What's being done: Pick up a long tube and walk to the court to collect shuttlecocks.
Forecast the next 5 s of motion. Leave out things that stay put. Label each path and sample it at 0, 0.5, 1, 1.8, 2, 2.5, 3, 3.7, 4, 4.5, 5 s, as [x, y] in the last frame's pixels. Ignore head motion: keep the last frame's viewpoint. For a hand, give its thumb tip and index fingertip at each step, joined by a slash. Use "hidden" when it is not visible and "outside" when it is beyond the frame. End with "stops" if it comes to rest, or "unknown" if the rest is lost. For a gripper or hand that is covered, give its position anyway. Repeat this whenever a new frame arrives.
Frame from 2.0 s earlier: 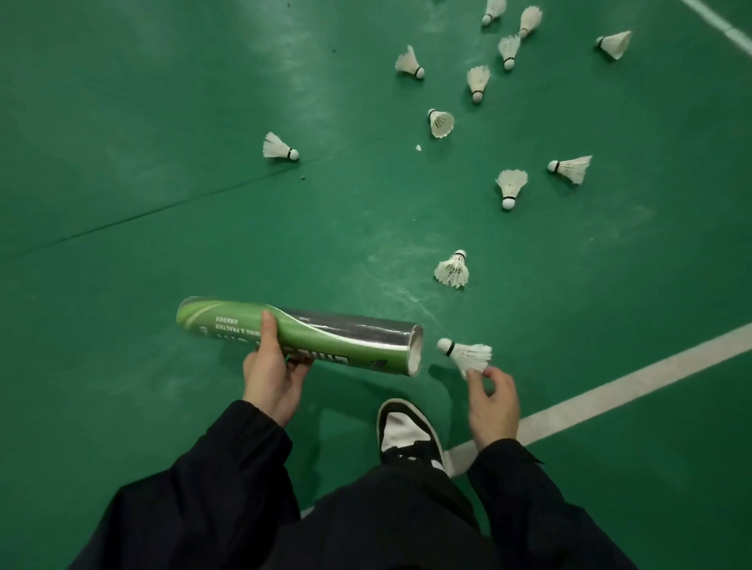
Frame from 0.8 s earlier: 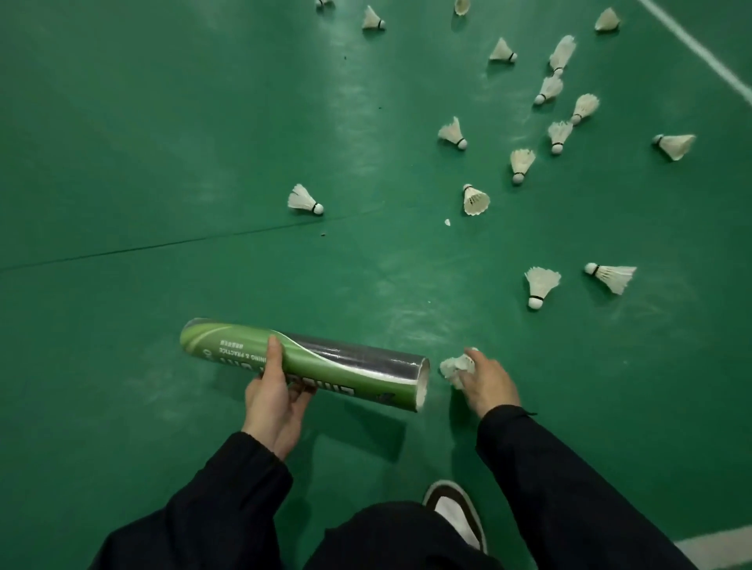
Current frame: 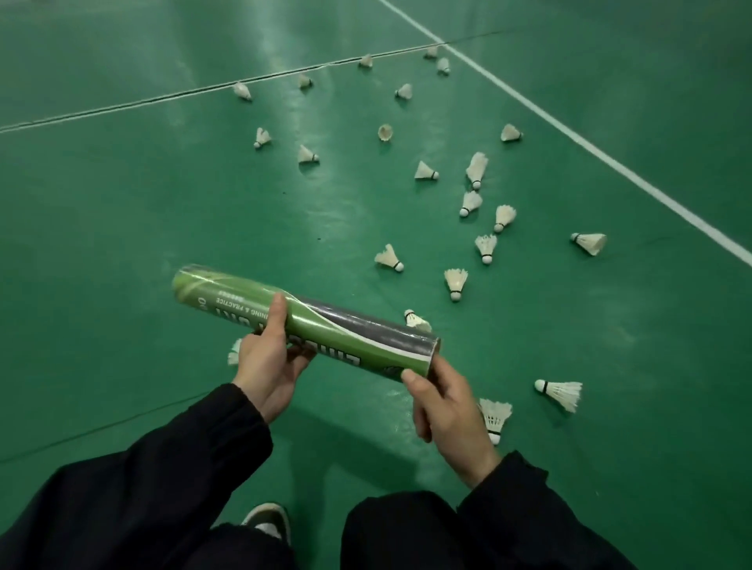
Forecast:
green and black long tube: [307, 322] [443, 293] [405, 320] [409, 304] [403, 305] [386, 288] [339, 254] [116, 400] [86, 417] [222, 341] [286, 298]
white feather shuttlecock: [560, 394] [560, 394] [560, 394] [560, 394] [558, 391] [508, 343] hidden hidden hidden hidden hidden
left hand: [287, 298]/[299, 317] [442, 269]/[443, 287] [409, 302]/[405, 317] [413, 288]/[407, 305] [404, 289]/[399, 303] [385, 273]/[389, 288] [332, 236]/[341, 250] [117, 383]/[125, 395] [69, 408]/[84, 412] [202, 331]/[218, 336] [282, 284]/[288, 294]
right hand: [402, 374]/[395, 344] [505, 354]/[486, 355] [481, 422]/[488, 400] [536, 365]/[528, 369] [544, 387]/[585, 392] [502, 352]/[504, 344] [382, 315]/[380, 312] [253, 353]/[223, 329] [240, 346]/[239, 342] [288, 340]/[268, 327] [419, 308]/[412, 302]

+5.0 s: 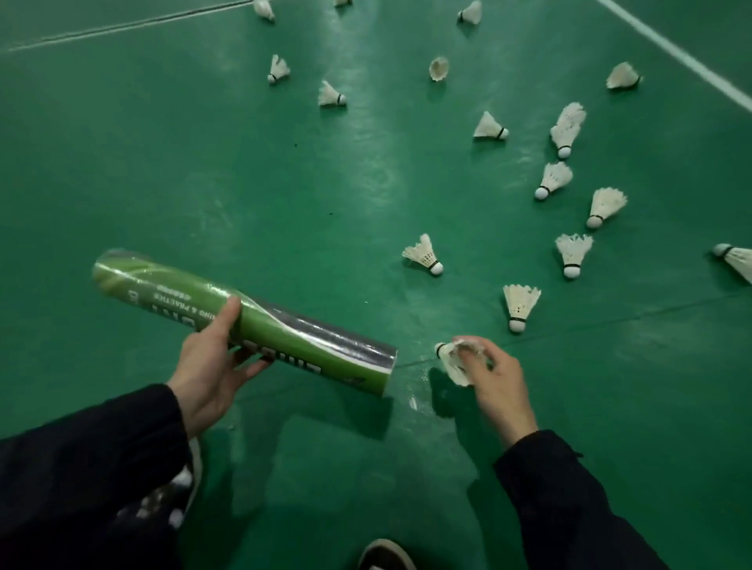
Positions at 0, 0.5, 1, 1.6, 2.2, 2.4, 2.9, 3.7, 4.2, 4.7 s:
green and black long tube: [247, 322] [412, 261] [438, 212] [351, 185] [324, 198] [331, 201] [302, 204] [369, 190] [465, 164] [547, 143]
white feather shuttlecock: [459, 360] [542, 329] hidden hidden hidden hidden hidden hidden hidden hidden
white feather shuttlecock: [521, 306] [521, 306] [521, 306] [521, 306] [426, 211] hidden hidden hidden hidden hidden
white feather shuttlecock: [573, 254] [573, 254] [573, 254] [573, 254] [573, 254] [573, 254] [573, 254] [573, 254] [591, 201] hidden
left hand: [240, 301]/[254, 314] [406, 233]/[416, 254] [432, 186]/[447, 205] [350, 171]/[359, 188] [314, 182]/[327, 194] [315, 178]/[331, 191] [288, 186]/[299, 203] [370, 172]/[372, 194] [467, 147]/[473, 164] [545, 124]/[554, 141]
right hand: [460, 354]/[450, 343] [554, 312]/[594, 311] [490, 279]/[509, 257] [424, 238]/[437, 224] [407, 222]/[397, 210] [393, 238]/[382, 243] [420, 247]/[425, 245] [507, 226]/[495, 223] [581, 208]/[590, 202] [610, 171]/[623, 166]

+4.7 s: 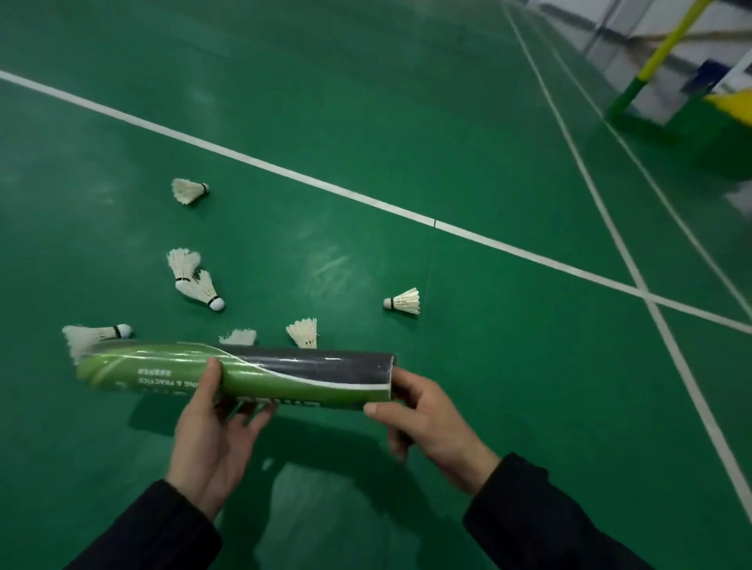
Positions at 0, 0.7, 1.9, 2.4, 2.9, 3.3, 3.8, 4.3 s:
green and black long tube: [237, 374] [181, 413] [92, 444] [151, 424] [140, 437] [71, 471] [111, 436] [110, 429]
white feather shuttlecock: [239, 338] [239, 338] [239, 338] [239, 338] [239, 338] [246, 367] hidden hidden
left hand: [218, 362]/[239, 360] [162, 394]/[185, 397] [42, 449]/[78, 438] [116, 419]/[141, 409] [101, 434]/[121, 429] [13, 479]/[48, 466] [66, 437]/[97, 424] [71, 429]/[95, 416]
right hand: [363, 404]/[355, 376] [399, 307]/[408, 302] [301, 340]/[298, 334] [267, 415]/[247, 389] [250, 405]/[237, 406] [240, 369]/[235, 331] [257, 417]/[243, 414] [250, 393]/[239, 392]

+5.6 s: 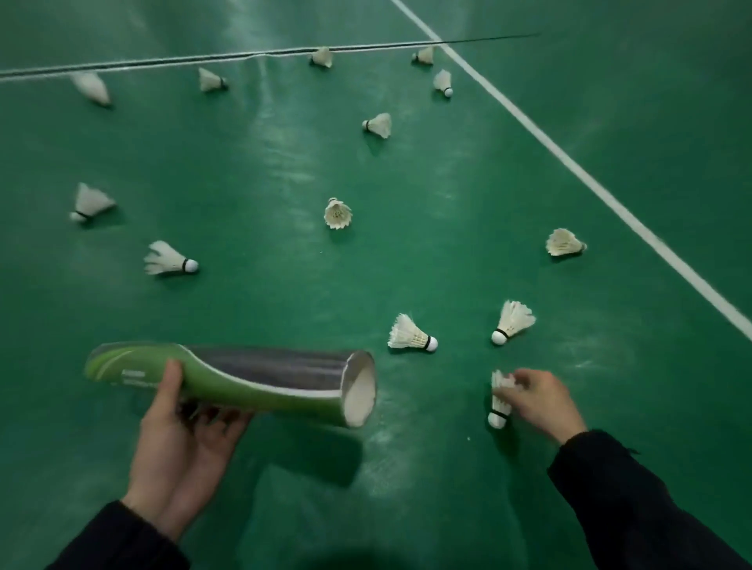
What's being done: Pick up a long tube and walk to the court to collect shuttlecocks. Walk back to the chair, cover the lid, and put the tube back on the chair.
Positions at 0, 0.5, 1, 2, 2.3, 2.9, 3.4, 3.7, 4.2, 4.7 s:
green and black long tube: [233, 380] [304, 384] [279, 388] [331, 409] outside hidden hidden hidden hidden hidden
left hand: [183, 359]/[222, 355] [275, 363]/[294, 363] [260, 375]/[278, 376] [175, 358]/[180, 374] outside/[66, 409] unknown
right hand: [498, 386]/[503, 386] [448, 463]/[416, 429] [416, 417]/[410, 394] [491, 394]/[468, 407] outside unknown

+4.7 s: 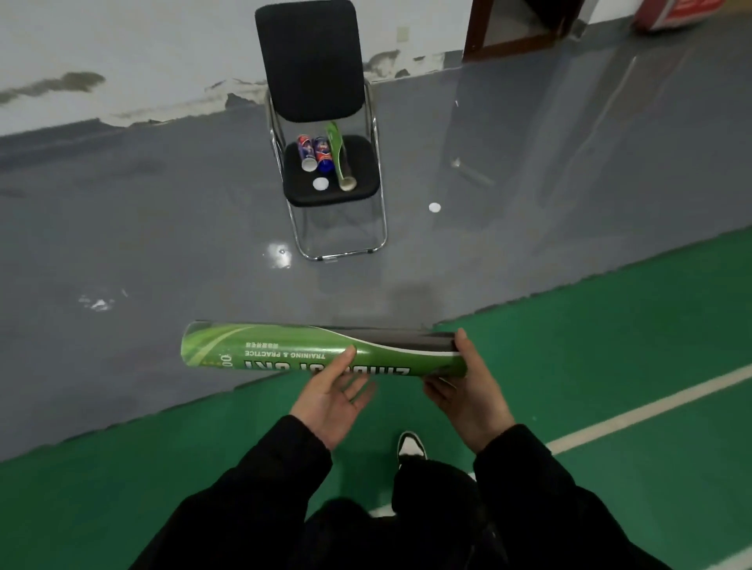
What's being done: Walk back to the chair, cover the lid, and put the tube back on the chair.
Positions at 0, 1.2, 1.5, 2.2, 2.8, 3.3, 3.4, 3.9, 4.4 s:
green and black long tube: [324, 349] [368, 93] [393, 125] [406, 151] [414, 63] [363, 43] [354, 46] [328, 57] [314, 84]
white round tube lid: [435, 208] [435, 208] [438, 205] [446, 198] [466, 80] [402, 36] [394, 36] [379, 54] [356, 78]
left hand: [360, 351]/[354, 359] [400, 86]/[394, 93] [425, 125]/[417, 132] [434, 157]/[427, 159] [436, 39]/[432, 62] [376, 10]/[381, 28] [367, 11]/[371, 31] [345, 19]/[346, 38] [325, 44]/[331, 67]
right hand: [453, 335]/[436, 348] [451, 105]/[445, 114] [447, 164]/[444, 166] [446, 185]/[448, 184] [480, 46]/[479, 40] outside [412, 1]/outside [392, 19]/[390, 11] [380, 17]/[370, 9]

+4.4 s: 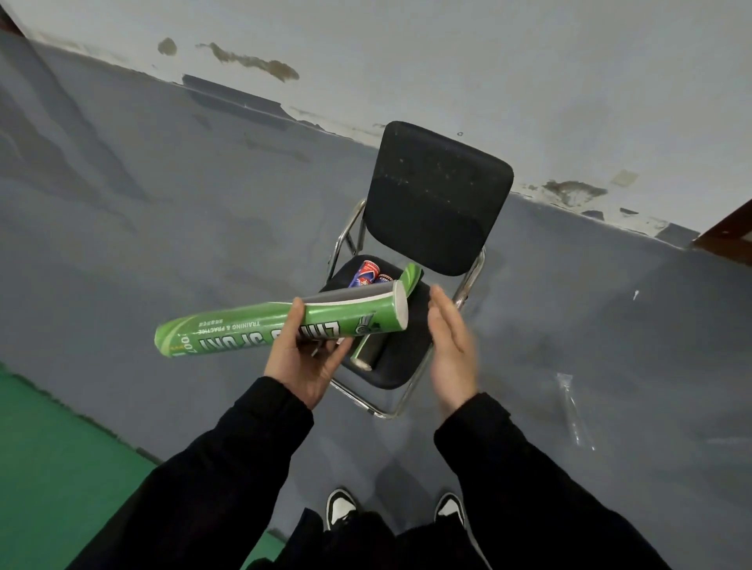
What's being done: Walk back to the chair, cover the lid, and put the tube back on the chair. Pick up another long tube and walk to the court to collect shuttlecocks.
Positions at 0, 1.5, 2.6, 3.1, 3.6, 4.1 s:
green and black long tube: [283, 321] [417, 321] [401, 318] [401, 318] hidden hidden
green and black long tube: [381, 335] [395, 300] [331, 286] outside outside hidden
left hand: [308, 299]/[327, 309] [375, 348]/[363, 336] [332, 344]/[321, 343] outside outside unknown
right hand: [427, 310]/[423, 287] [394, 339]/[410, 351] [320, 324]/[331, 321] outside outside unknown

